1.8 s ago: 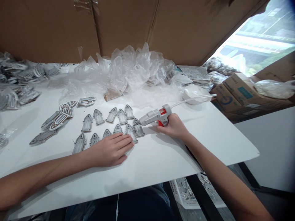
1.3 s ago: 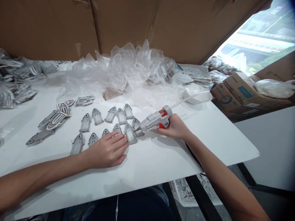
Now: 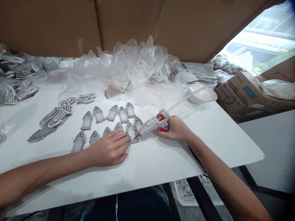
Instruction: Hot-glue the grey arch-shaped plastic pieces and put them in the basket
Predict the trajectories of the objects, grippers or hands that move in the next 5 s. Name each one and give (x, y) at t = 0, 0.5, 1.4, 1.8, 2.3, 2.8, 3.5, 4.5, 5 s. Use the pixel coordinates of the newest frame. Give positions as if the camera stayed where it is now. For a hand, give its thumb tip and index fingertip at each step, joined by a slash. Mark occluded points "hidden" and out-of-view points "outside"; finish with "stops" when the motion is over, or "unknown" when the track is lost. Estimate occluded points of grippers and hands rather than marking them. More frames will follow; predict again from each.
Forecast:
grey hot glue gun with red trigger: (155, 123) (155, 123) (157, 123) (156, 124) (162, 112) (146, 114) (146, 118) stops
left hand: (126, 152)/(130, 144) (126, 152)/(130, 144) (126, 152)/(130, 144) (126, 152)/(130, 144) (125, 153)/(126, 146) (125, 154)/(122, 150) (124, 151)/(124, 143) stops
right hand: (158, 130)/(166, 128) (158, 130)/(166, 128) (161, 130)/(168, 128) (161, 131)/(167, 129) (159, 122)/(167, 123) (147, 123)/(154, 123) (145, 125)/(153, 125) stops

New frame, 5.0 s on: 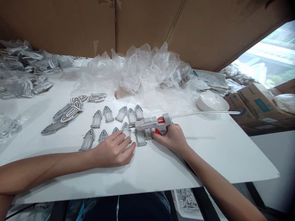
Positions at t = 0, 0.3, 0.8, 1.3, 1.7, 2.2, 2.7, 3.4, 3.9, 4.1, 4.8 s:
grey hot glue gun with red trigger: (153, 123) (154, 123) (155, 123) (154, 125) (154, 125) (154, 124) (156, 123) (155, 123) (154, 124) (156, 123) (161, 120)
left hand: (132, 151)/(133, 144) (132, 148)/(130, 143) (133, 156)/(134, 148) (133, 156)/(131, 148) (133, 156)/(130, 148) (133, 155)/(130, 149) (133, 154)/(130, 148) (131, 155)/(128, 152) (132, 155)/(129, 152) (131, 155)/(128, 152) (132, 156)/(127, 154)
right hand: (154, 131)/(162, 131) (154, 131)/(162, 132) (156, 131)/(163, 132) (156, 132)/(166, 134) (156, 132)/(167, 134) (155, 131)/(166, 134) (156, 132)/(165, 132) (156, 131)/(165, 132) (156, 131)/(166, 132) (156, 131)/(166, 131) (161, 130)/(170, 131)

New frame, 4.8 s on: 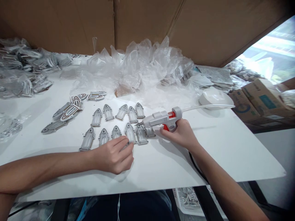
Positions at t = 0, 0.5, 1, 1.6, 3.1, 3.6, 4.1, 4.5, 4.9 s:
grey hot glue gun with red trigger: (163, 118) (156, 126) (156, 126) (155, 127) (158, 126) (161, 120) (166, 117) (152, 126) (153, 127)
left hand: (132, 155)/(128, 153) (133, 155)/(128, 154) (133, 156)/(127, 154) (133, 156)/(127, 154) (133, 156)/(128, 154) (133, 156)/(129, 153) (117, 153)/(115, 151) (110, 161)/(118, 153) (112, 163)/(122, 155)
right hand: (163, 128)/(171, 130) (159, 134)/(166, 133) (158, 134)/(169, 134) (157, 134)/(169, 134) (159, 135)/(173, 133) (159, 130)/(166, 129) (155, 129)/(168, 130) (145, 131)/(153, 124) (147, 131)/(154, 123)

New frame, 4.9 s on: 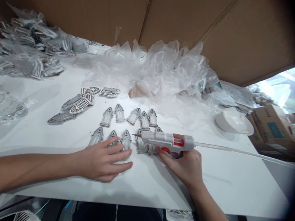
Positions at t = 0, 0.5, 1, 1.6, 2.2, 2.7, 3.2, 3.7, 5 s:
grey hot glue gun with red trigger: (169, 142) (166, 143) (162, 146) (160, 146) (160, 145) (159, 144) (160, 143) (173, 143) (161, 145)
left hand: (117, 171)/(130, 164) (117, 165)/(127, 159) (118, 166)/(125, 159) (119, 165)/(125, 158) stops
right hand: (161, 144)/(170, 137) (161, 146)/(167, 139) (160, 148)/(164, 141) (158, 148)/(164, 143) (155, 148)/(164, 142) (157, 146)/(163, 142) (158, 147)/(164, 142) (161, 146)/(169, 142) (158, 148)/(164, 143)

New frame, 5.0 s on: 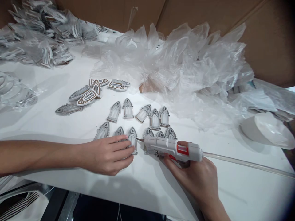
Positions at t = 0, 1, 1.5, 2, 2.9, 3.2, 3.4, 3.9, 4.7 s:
grey hot glue gun with red trigger: (173, 149) (178, 153) (171, 154) (170, 153) (171, 152) (172, 152) (173, 152) (173, 152) (189, 151)
left hand: (125, 162)/(131, 156) (121, 164)/(124, 159) (120, 163)/(122, 158) (121, 164)/(123, 158) (120, 163)/(122, 158) (121, 163)/(122, 159) (120, 163)/(122, 158) (122, 163)/(122, 157) (121, 162)/(119, 158)
right hand: (169, 152)/(177, 147) (173, 156)/(177, 147) (171, 156)/(173, 148) (169, 154)/(172, 147) (171, 155)/(175, 150) (171, 154)/(176, 150) (172, 155)/(176, 150) (172, 157)/(178, 156) (176, 156)/(182, 157)

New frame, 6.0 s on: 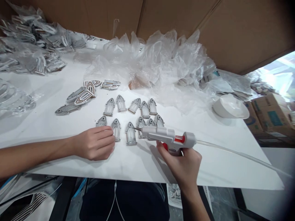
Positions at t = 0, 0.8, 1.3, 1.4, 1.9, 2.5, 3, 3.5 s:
grey hot glue gun with red trigger: (169, 138) (156, 133) (154, 134) (153, 135) (150, 138) stops
left hand: (113, 146)/(111, 145) (111, 151)/(120, 143) (111, 148)/(118, 141) (111, 147)/(117, 142) (111, 146)/(116, 142) stops
right hand: (160, 141)/(169, 147) (145, 133)/(154, 135) (144, 134)/(153, 136) (143, 135)/(152, 137) (143, 139)/(149, 138) stops

